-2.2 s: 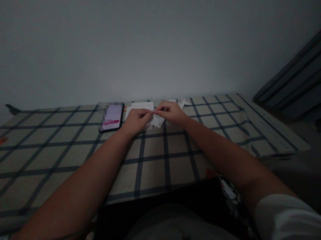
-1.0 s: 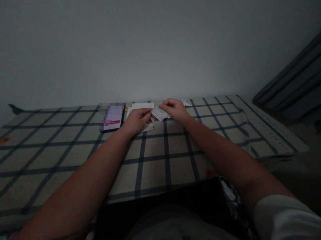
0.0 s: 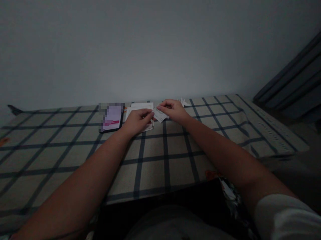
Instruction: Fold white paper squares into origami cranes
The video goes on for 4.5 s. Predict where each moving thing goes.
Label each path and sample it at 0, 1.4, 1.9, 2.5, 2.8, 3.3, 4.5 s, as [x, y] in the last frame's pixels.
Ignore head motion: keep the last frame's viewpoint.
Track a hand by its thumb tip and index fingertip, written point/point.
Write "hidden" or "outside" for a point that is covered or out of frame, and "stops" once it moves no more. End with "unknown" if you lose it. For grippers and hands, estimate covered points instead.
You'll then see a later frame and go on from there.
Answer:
white printed origami paper: [160, 115] [160, 115] [160, 115] [157, 111] [156, 113] [153, 109] [156, 111]
left hand: [155, 114]/[156, 116] [155, 114]/[156, 117] [155, 114]/[156, 116] [151, 108]/[152, 115] [153, 109]/[154, 112] [149, 108]/[150, 104] [153, 109]/[151, 111]
right hand: [157, 108]/[159, 109] [157, 108]/[160, 110] [157, 108]/[160, 110] [158, 107]/[159, 108] [158, 108]/[156, 104] [154, 118]/[154, 109] [162, 98]/[162, 102]

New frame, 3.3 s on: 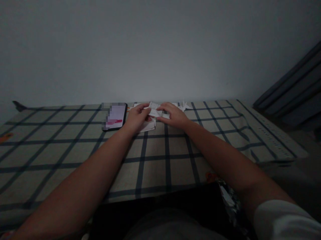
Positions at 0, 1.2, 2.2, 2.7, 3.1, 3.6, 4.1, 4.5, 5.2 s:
white printed origami paper: [156, 110] [158, 113] [159, 110] [158, 111] [157, 109] [157, 106] [154, 105] [154, 105] [159, 102]
left hand: [152, 109]/[153, 106] [155, 110]/[154, 112] [156, 111]/[154, 106] [163, 118]/[157, 106] [154, 112]/[156, 106] [152, 110]/[154, 107] [149, 109]/[150, 105] [148, 109]/[152, 106] [144, 98]/[156, 105]
right hand: [157, 120]/[156, 111] [165, 100]/[165, 104] [162, 107]/[164, 111] [160, 109]/[163, 114] [164, 106]/[164, 110] [168, 105]/[170, 103] [170, 110]/[163, 108] [164, 108]/[164, 111] [166, 103]/[170, 110]

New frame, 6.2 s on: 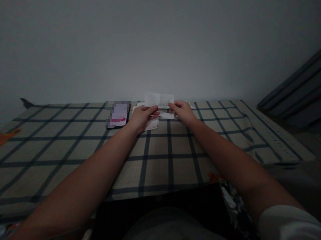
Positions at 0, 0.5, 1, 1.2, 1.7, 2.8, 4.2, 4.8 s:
white printed origami paper: [159, 101] [158, 100] [157, 101] [157, 100] [160, 101] [159, 105] [158, 109] [159, 112]
left hand: [158, 106]/[157, 108] [158, 106]/[156, 108] [160, 108]/[157, 110] [160, 107]/[157, 109] [157, 105]/[155, 107] [157, 109]/[155, 112] [162, 112]/[160, 113] [160, 109]/[158, 111]
right hand: [167, 103]/[170, 110] [167, 104]/[170, 103] [166, 104]/[170, 99] [166, 104]/[168, 98] [166, 104]/[166, 105] [164, 108]/[166, 111] [162, 110]/[167, 115] [162, 111]/[166, 113]

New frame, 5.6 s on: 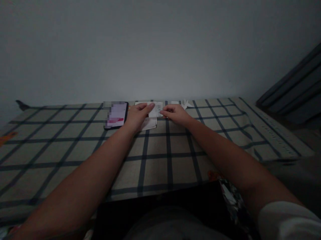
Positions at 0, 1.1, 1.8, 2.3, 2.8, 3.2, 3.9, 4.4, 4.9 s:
left hand: [156, 105]/[154, 109] [156, 106]/[154, 106] [159, 110]/[158, 110] [160, 110]/[158, 111] [161, 112]/[159, 112] [160, 110]/[159, 113] [159, 113]/[158, 117] [158, 110]/[157, 115] [157, 109]/[155, 112]
right hand: [160, 112]/[164, 116] [161, 110]/[162, 112] [162, 109]/[164, 110] [161, 107]/[165, 110] [160, 112]/[164, 114] [162, 110]/[164, 113] [168, 101]/[168, 108] [165, 103]/[166, 109] [162, 110]/[161, 110]

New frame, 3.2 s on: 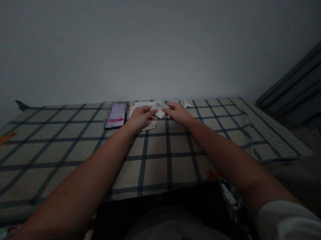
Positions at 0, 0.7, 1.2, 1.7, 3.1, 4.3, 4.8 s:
white printed origami paper: [159, 109] [162, 108] [159, 105] [158, 109] [156, 114] [159, 114] [160, 118]
left hand: [160, 110]/[158, 113] [159, 113]/[157, 117] [157, 110]/[156, 115] [157, 109]/[155, 112] [154, 107]/[157, 106] [159, 114]/[159, 109] [161, 113]/[160, 113]
right hand: [162, 110]/[163, 113] [168, 101]/[168, 108] [165, 103]/[166, 109] [161, 110]/[161, 110] [161, 114]/[159, 115] [162, 109]/[163, 112] [162, 113]/[163, 114]

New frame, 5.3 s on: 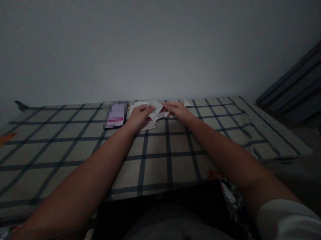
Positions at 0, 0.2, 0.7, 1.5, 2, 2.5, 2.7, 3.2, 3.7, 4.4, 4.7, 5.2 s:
white printed origami paper: [156, 110] [156, 111] [156, 115] [155, 114] [157, 116] [158, 117] [159, 116] [158, 115] [158, 115] [158, 118] [157, 119] [156, 120]
left hand: [156, 108]/[156, 109] [156, 107]/[156, 108] [159, 111]/[156, 110] [159, 111]/[157, 112] [159, 109]/[157, 116] [160, 111]/[158, 116] [161, 114]/[160, 114] [159, 113]/[157, 114] [159, 112]/[157, 114] [161, 111]/[159, 111] stops
right hand: [162, 106]/[159, 108] [162, 108]/[159, 108] [161, 109]/[158, 109] [160, 112]/[157, 110] [158, 116]/[157, 114] [158, 116]/[161, 114] [158, 115]/[163, 113] [159, 114]/[162, 113] [160, 113]/[163, 113] [158, 114]/[162, 114] stops

